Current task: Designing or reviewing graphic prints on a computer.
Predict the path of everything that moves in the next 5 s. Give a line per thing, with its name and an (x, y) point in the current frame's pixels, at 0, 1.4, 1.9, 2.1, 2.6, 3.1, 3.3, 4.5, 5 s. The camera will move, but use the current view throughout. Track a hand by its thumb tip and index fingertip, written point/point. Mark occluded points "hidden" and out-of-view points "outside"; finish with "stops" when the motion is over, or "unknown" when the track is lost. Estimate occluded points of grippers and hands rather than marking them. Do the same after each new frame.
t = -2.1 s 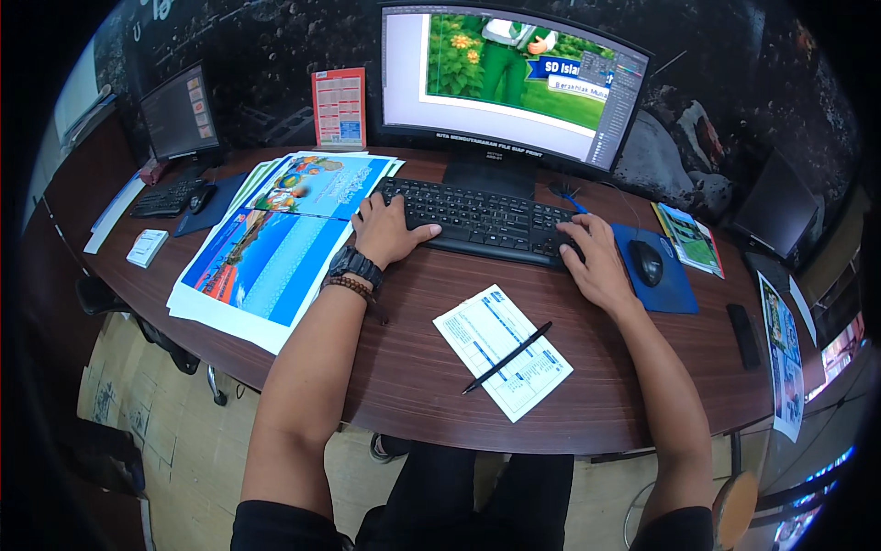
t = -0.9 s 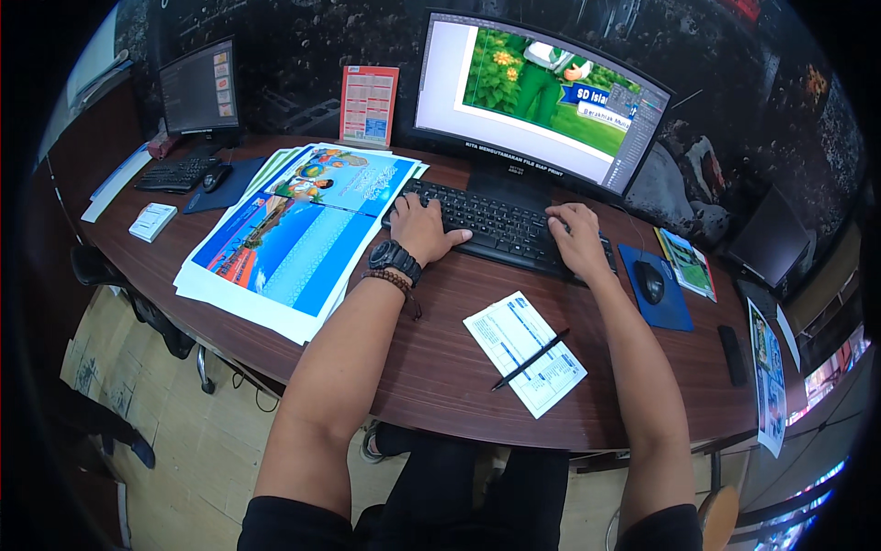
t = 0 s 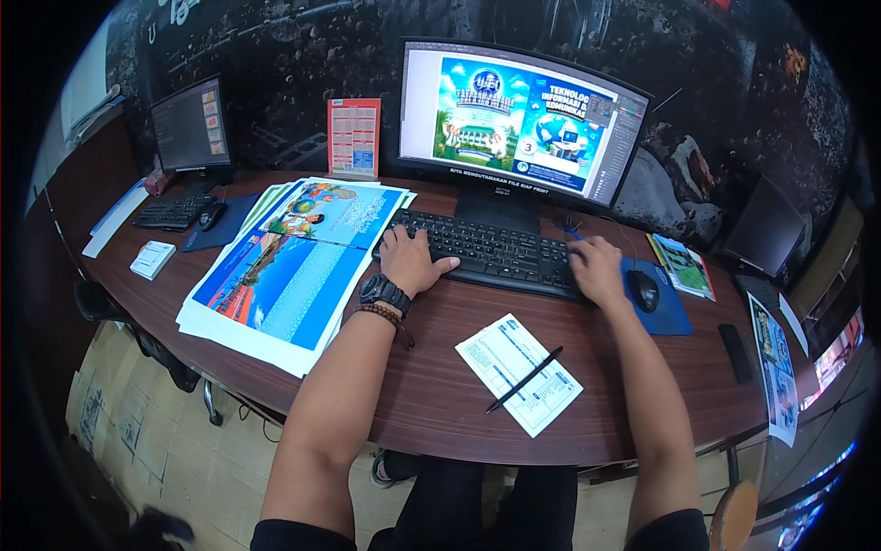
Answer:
left hand: (455, 263)/(417, 235) (436, 258)/(407, 229) (440, 257)/(406, 232) (440, 259)/(407, 233) (445, 253)/(430, 245) (437, 259)/(403, 223) stops
right hand: (573, 258)/(571, 247) (627, 282)/(631, 266) stops

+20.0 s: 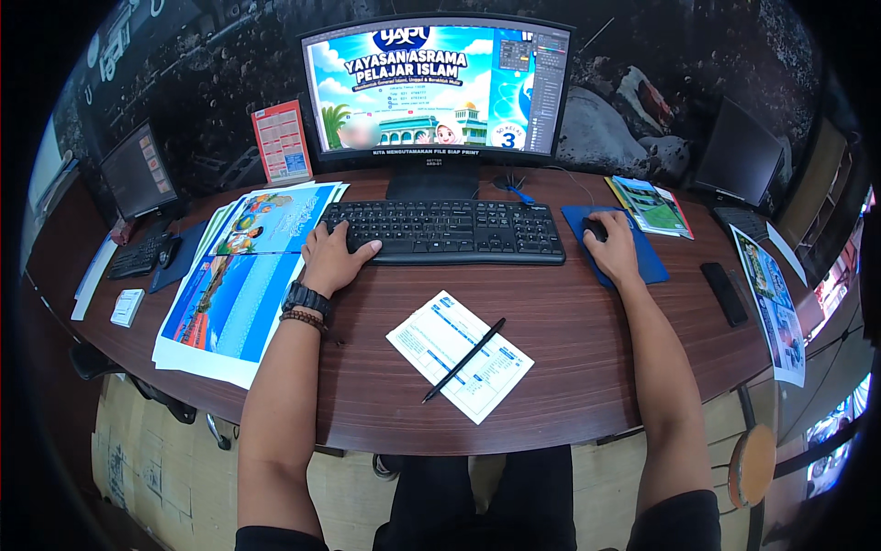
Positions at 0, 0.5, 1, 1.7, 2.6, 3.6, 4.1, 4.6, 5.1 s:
left hand: (377, 247)/(342, 225) (377, 246)/(342, 225) (378, 247)/(338, 225) (377, 248)/(335, 227) (381, 252)/(331, 230) (381, 253)/(325, 238) stops

